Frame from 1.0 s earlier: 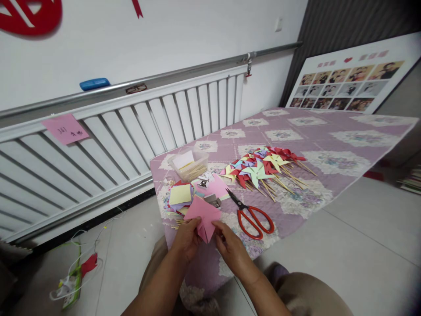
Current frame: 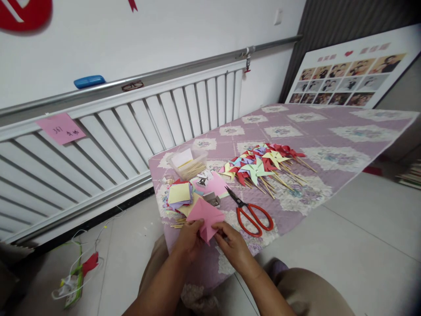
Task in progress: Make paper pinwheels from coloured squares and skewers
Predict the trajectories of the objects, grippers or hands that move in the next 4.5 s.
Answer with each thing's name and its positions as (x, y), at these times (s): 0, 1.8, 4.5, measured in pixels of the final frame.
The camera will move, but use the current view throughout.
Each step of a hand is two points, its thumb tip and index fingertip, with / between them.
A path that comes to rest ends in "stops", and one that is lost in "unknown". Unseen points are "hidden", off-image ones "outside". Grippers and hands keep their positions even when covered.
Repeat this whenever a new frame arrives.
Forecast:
pink paper pinwheel square: (206, 219) (210, 221) (211, 239)
left hand: (206, 219)/(206, 218) (209, 223)/(210, 231) (207, 242)/(205, 247)
right hand: (215, 233)/(210, 229) (230, 220)/(230, 216) (213, 240)/(219, 245)

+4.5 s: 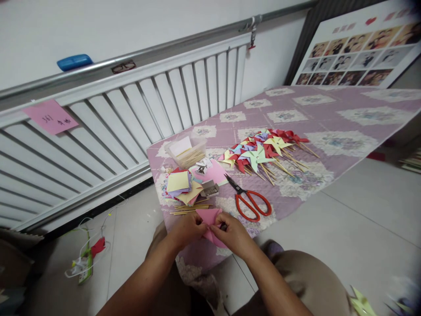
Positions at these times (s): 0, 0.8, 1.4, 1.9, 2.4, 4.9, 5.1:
pink paper pinwheel square: (210, 225) (212, 221) (214, 218) (216, 214) (224, 209) (207, 229) (207, 229)
left hand: (206, 228)/(203, 232) (208, 224)/(209, 228) (210, 223)/(210, 228) (211, 214)/(219, 228) unknown
right hand: (212, 226)/(218, 230) (213, 222)/(215, 209) (215, 220)/(222, 195) (217, 216)/(226, 194) (225, 208)/(238, 192) (211, 226)/(216, 235) (211, 226)/(217, 236)

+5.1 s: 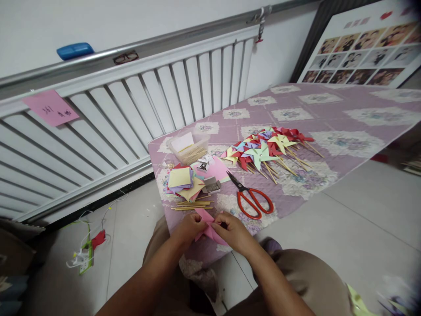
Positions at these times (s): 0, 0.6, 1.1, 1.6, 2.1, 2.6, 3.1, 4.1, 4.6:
right hand: (213, 223)/(220, 232) (212, 222)/(220, 230) (212, 222)/(216, 226) (211, 221)/(215, 225) (211, 221)/(215, 225) (211, 221)/(216, 195) (210, 222)/(213, 195) (210, 221)/(212, 196) (207, 222)/(210, 198)

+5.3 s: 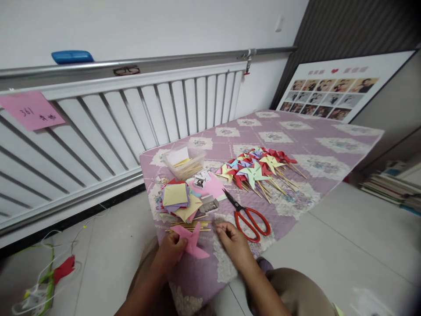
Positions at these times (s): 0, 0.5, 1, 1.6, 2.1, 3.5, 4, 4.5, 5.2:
small metal pin: hidden hidden hidden hidden hidden (202, 246) (193, 252) (187, 252) (186, 253)
left hand: (187, 239)/(188, 244) (184, 242)/(180, 246) (184, 241)/(186, 242) (183, 241)/(182, 244) (183, 241)/(182, 244) (182, 240)/(180, 244) (186, 247)/(187, 251) stops
right hand: (217, 227)/(216, 231) (209, 209)/(208, 212) unknown

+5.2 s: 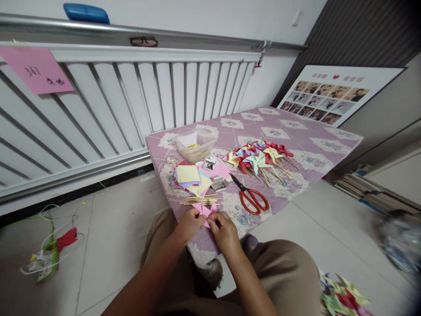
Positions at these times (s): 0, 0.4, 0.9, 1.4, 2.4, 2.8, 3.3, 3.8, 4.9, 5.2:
small metal pin: (207, 219) (206, 218) (206, 217) (205, 217) (205, 218) (206, 218) (207, 219) (208, 220) (201, 212) (201, 210)
right hand: (210, 218)/(209, 223) (209, 219)/(209, 225) (208, 218)/(209, 223) (206, 218)/(209, 222) (203, 217)/(205, 217) (204, 219)/(204, 219) (205, 220)/(205, 221) (206, 218)/(205, 217) (220, 206)/(218, 205) (220, 208)/(219, 208)

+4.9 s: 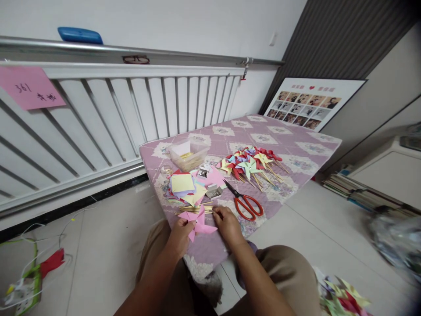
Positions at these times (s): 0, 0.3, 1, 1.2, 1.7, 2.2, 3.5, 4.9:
pink paper pinwheel square: (197, 223) (197, 221) (198, 223) (198, 223) (197, 222) (194, 238) (189, 246) (188, 248)
wooden skewer: hidden (202, 213) (242, 218) (242, 212) (222, 218) (216, 252) (209, 269) (206, 273)
left hand: (197, 222)/(197, 223) (197, 221)/(196, 224) (200, 222)/(197, 223) (200, 223)/(197, 224) (199, 222)/(197, 218) (196, 233)/(196, 232) (189, 240)/(192, 240) (188, 244)/(186, 245)
right hand: (215, 214)/(213, 213) (215, 216)/(214, 217) (255, 213)/(253, 216) (244, 215)/(239, 217) (219, 215)/(216, 216) (207, 238)/(208, 244) (201, 252)/(203, 264) (199, 252)/(198, 264)

